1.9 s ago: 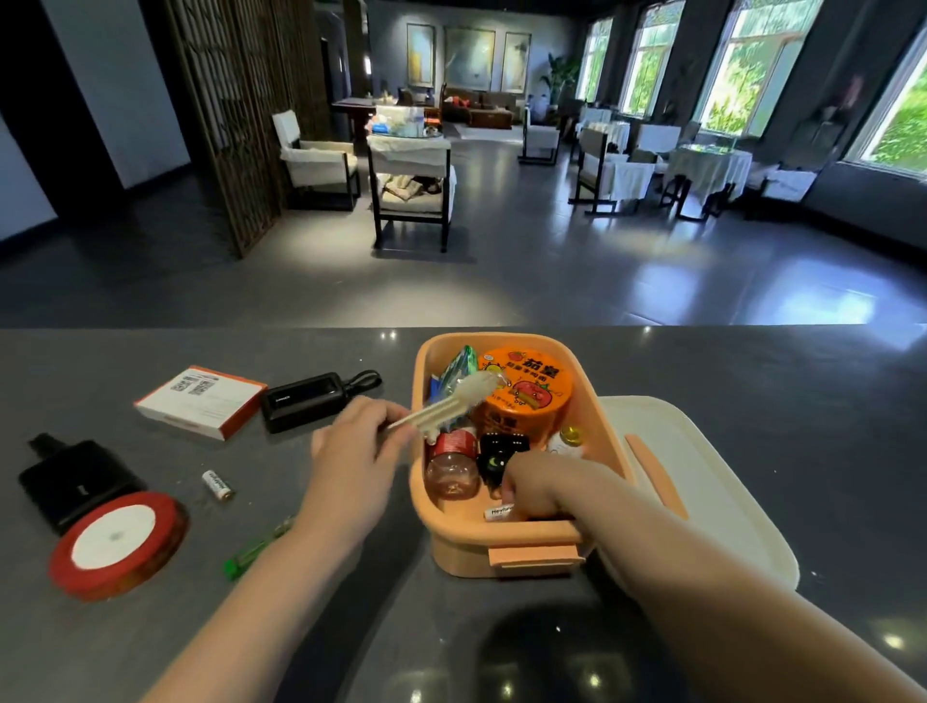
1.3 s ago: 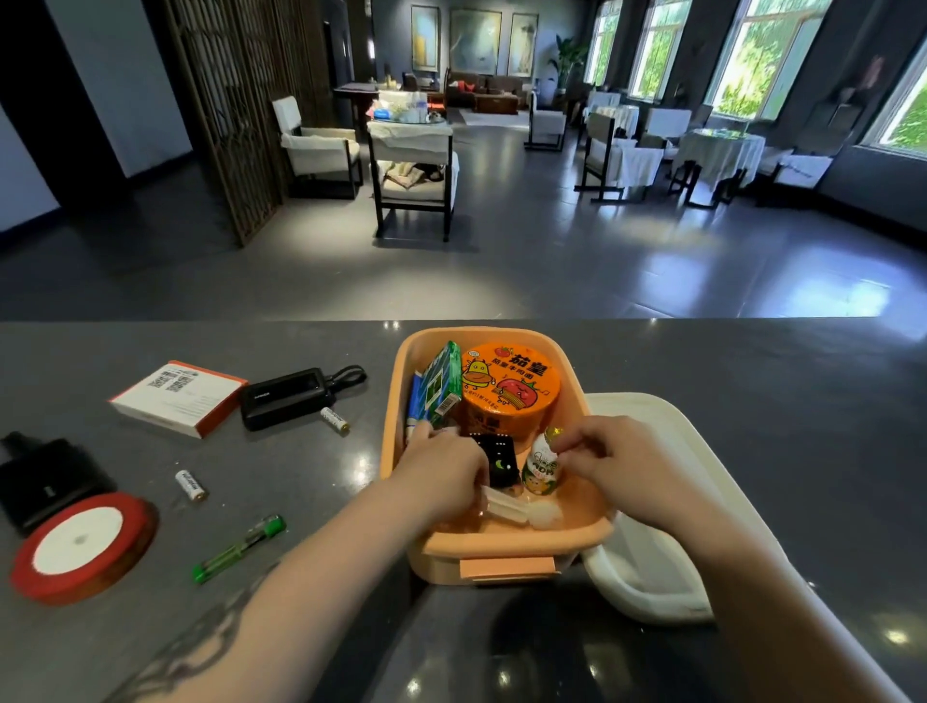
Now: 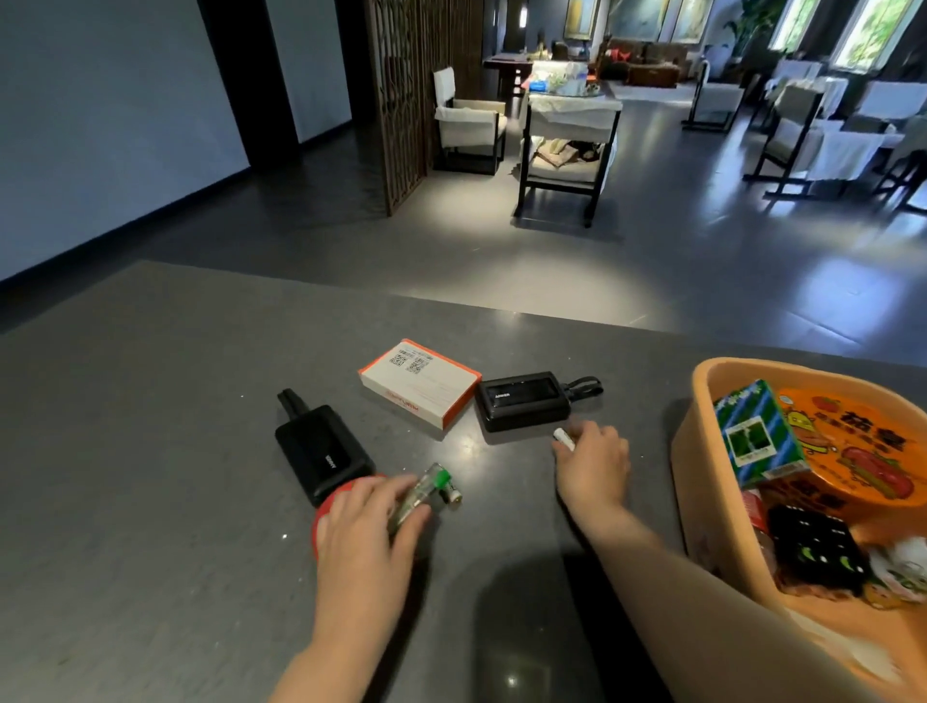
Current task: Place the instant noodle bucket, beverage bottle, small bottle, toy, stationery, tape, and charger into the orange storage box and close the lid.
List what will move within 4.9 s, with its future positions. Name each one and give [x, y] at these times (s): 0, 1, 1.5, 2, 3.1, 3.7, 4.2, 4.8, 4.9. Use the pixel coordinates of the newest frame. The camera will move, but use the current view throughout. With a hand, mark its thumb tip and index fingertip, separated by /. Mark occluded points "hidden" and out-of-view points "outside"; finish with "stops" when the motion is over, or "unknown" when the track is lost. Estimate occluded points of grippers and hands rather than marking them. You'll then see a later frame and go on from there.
red tape roll with white center: [342, 510] [342, 510] [342, 510] [342, 510] [369, 511] [452, 515] outside [826, 436] [823, 434]
green and clear pen: [417, 497] [563, 486] [910, 553] [894, 571] hidden hidden hidden [860, 664] [860, 664]
small white battery: [563, 439] [735, 516] [919, 632] hidden hidden hidden hidden hidden hidden
small white battery: [450, 494] [687, 509] hidden hidden hidden hidden hidden hidden hidden
left hand: [426, 505]/[420, 477] [573, 492]/[568, 454] [899, 553]/[878, 516] [887, 563]/[874, 522] [404, 543]/[350, 500] [481, 600]/[413, 471] [866, 598]/[832, 480] [863, 590]/[837, 492] [859, 588]/[836, 492]
right hand: [565, 440]/[578, 430] [673, 499]/[666, 487] [920, 630]/[899, 600] [920, 644]/[905, 615] [585, 597]/[566, 571] [486, 526]/[499, 485] outside [879, 453]/outside [876, 451]/outside

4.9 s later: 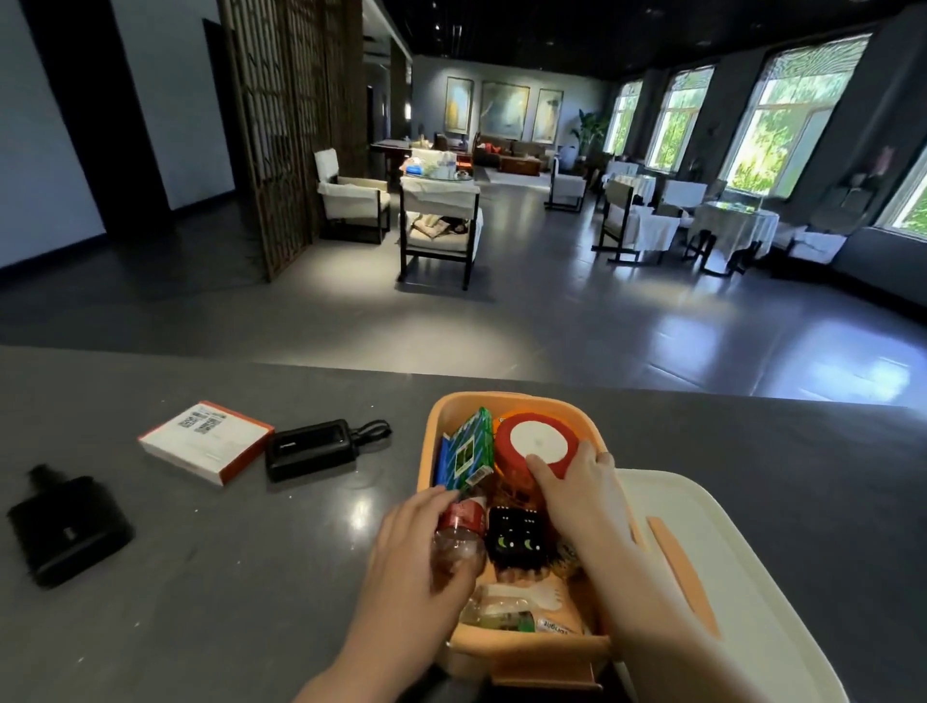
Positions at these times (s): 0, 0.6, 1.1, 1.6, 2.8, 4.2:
black power bank with loop strap: [311, 449] [311, 449] [312, 441] [256, 552] [490, 584] [514, 607]
black power bank with loop strap: [70, 530] [70, 530] [82, 503] [104, 543] [355, 536] [542, 522]
left hand: [480, 553]/[464, 481] [171, 538]/[160, 491] [138, 512]/[72, 475] [156, 576]/[117, 520] [393, 574]/[363, 475] [538, 593]/[549, 439]
right hand: [532, 450]/[581, 442] [229, 553]/[254, 497] [262, 461]/[337, 414] [196, 612]/[280, 500] [438, 561]/[541, 515] [545, 570]/[518, 470]

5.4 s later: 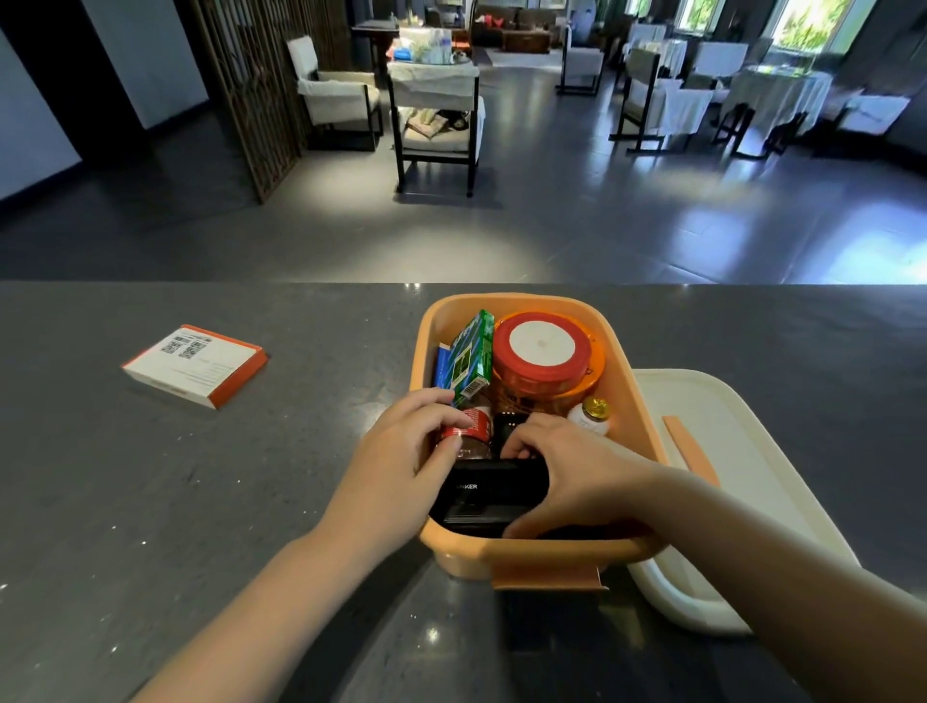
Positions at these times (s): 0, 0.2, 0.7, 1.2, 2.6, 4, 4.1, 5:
orange storage box: [533, 438] [533, 438] [533, 438] [533, 438] [533, 438] [533, 438] [533, 438] [504, 512]
cream lid with orange handle: [724, 486] [724, 486] [724, 486] [724, 486] [724, 486] [544, 436] [530, 429] [534, 417]
black power bank with loop strap: [495, 490] [492, 488] [466, 476] [466, 476] hidden hidden hidden hidden
white and orange carton with QR codes: [196, 365] [196, 365] [196, 365] [219, 426] [535, 472] hidden hidden hidden
left hand: [459, 432]/[477, 419] [454, 433]/[473, 416] [234, 410]/[237, 374] [184, 454]/[192, 426] [493, 461]/[508, 429] [419, 404]/[399, 374] [422, 419]/[412, 381] [512, 304]/[504, 268]
right hand: [499, 530]/[493, 454] [486, 500]/[487, 435] [238, 423]/[229, 396] [190, 470]/[242, 381] [559, 502]/[522, 423] [528, 383]/[543, 389] [510, 378]/[530, 379] [539, 475]/[599, 431]

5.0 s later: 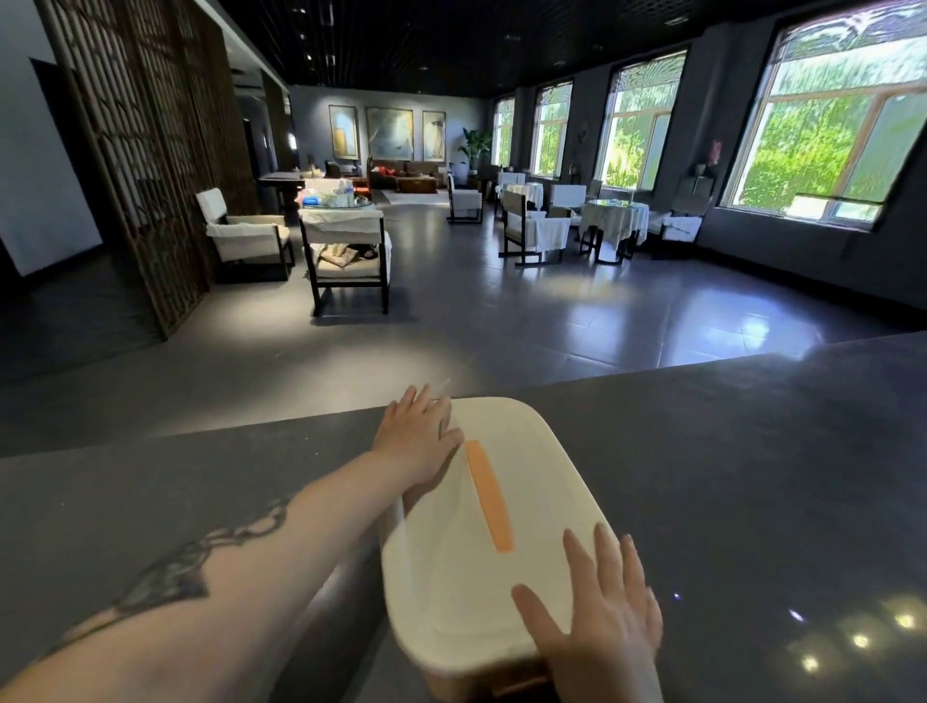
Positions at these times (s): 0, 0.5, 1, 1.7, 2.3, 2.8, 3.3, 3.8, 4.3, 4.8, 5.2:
orange storage box: [485, 623] [497, 627] [451, 669] [453, 655] stops
cream lid with orange handle: [495, 522] [475, 530] [451, 574] [462, 567] [438, 567] [433, 573] [456, 569] [435, 579] [440, 586] [442, 571] [451, 570]
left hand: [458, 424]/[445, 393] [414, 443]/[362, 432] [300, 594]/[261, 653] [406, 531]/[394, 489] [534, 522]/[532, 481] [532, 525]/[530, 483] [287, 594]/[241, 554] [277, 616]/[286, 611] [283, 613]/[287, 604] [438, 541]/[422, 485] [426, 547]/[418, 495]
right hand: [513, 574]/[551, 523] [541, 558]/[539, 495] [415, 543]/[413, 498] [530, 505]/[557, 463] [550, 519]/[561, 529] [554, 518]/[581, 541] [323, 593]/[307, 533] [291, 606]/[278, 541] [293, 616]/[281, 546] [565, 501]/[570, 501] [519, 505]/[507, 470]

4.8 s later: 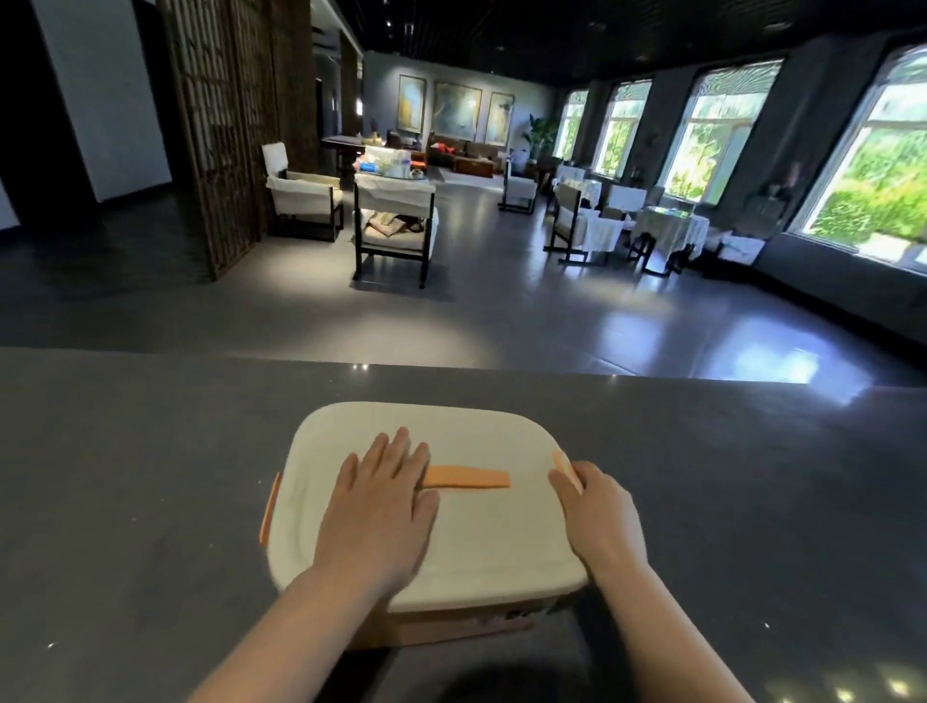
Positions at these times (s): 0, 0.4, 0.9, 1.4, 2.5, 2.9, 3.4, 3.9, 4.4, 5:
cream lid with orange handle: [432, 496] [440, 495] [524, 464] [712, 626] [695, 621] stops
red tape roll with white center: hidden hidden hidden [375, 491] [477, 498] [472, 517] [470, 531] [460, 542] stops
green and blue striped carton: hidden hidden [405, 566] [405, 566] [405, 566] [405, 566] [405, 566] [394, 553] stops
left hand: [433, 474]/[427, 426] [422, 477]/[422, 434] [339, 453]/[351, 419] [413, 496]/[387, 441] [452, 497]/[434, 439] [424, 501]/[404, 452] [394, 482]/[398, 457] [346, 469]/[366, 457] [366, 483]/[375, 447] [373, 490]/[382, 461]
right hand: [558, 469]/[563, 472] [514, 463]/[508, 431] [526, 430]/[531, 417] [695, 598]/[712, 617] [473, 494]/[480, 449] [466, 505]/[473, 455] [477, 514]/[480, 490] [405, 520]/[404, 522] [389, 506]/[413, 498] [394, 524]/[423, 506]

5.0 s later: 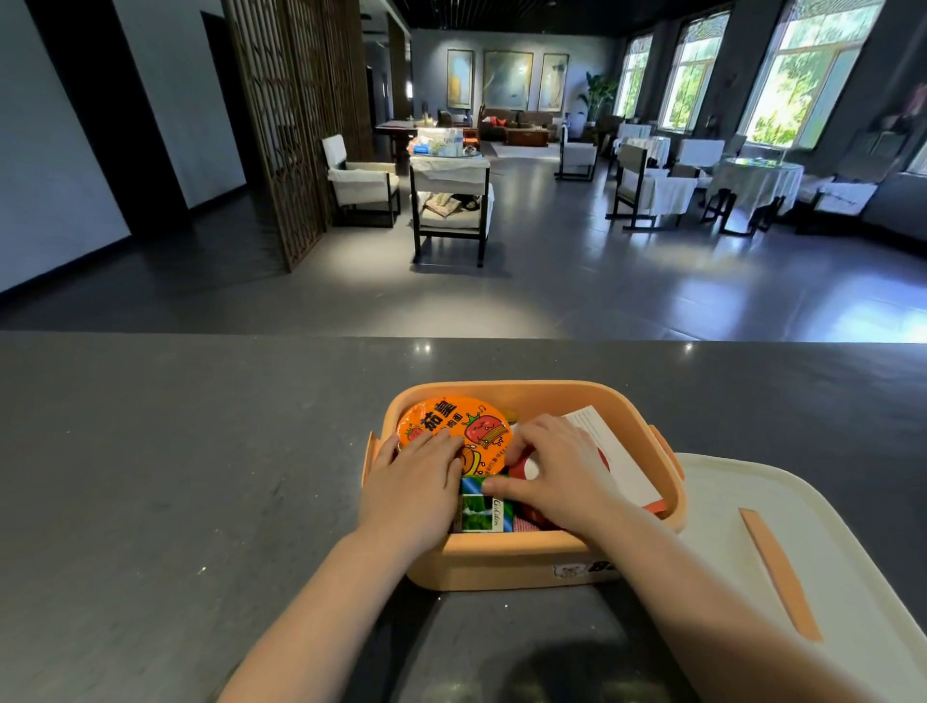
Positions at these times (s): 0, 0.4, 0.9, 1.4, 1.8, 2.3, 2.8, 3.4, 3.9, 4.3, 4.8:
cream lid with orange handle: [794, 580] [794, 580] [794, 597] [842, 443] [525, 454] [525, 456] [515, 455] [512, 457] [534, 457] [538, 456] [525, 457]
red tape roll with white center: [553, 475] [603, 470] [645, 463] [620, 457] hidden hidden hidden hidden hidden hidden hidden
green and blue striped carton: [478, 506] [419, 503] [419, 503] [419, 503] hidden hidden hidden hidden hidden hidden hidden
left hand: [459, 447]/[465, 421] [544, 437]/[546, 412] [668, 478]/[658, 441] [556, 420]/[551, 385] [431, 413]/[431, 378] [550, 431]/[542, 404] [613, 436]/[591, 416] [558, 403]/[564, 383] [406, 468]/[386, 438] [411, 459]/[381, 413] [433, 429]/[392, 398]
right hand: [481, 477]/[506, 462] [591, 454]/[599, 441] [766, 558]/[790, 558] [823, 407]/[835, 399] [516, 421]/[508, 407] [569, 428]/[567, 408] [618, 440]/[617, 458] [604, 433]/[609, 400] [435, 454]/[429, 409] [437, 451]/[430, 410] [603, 430]/[617, 405]

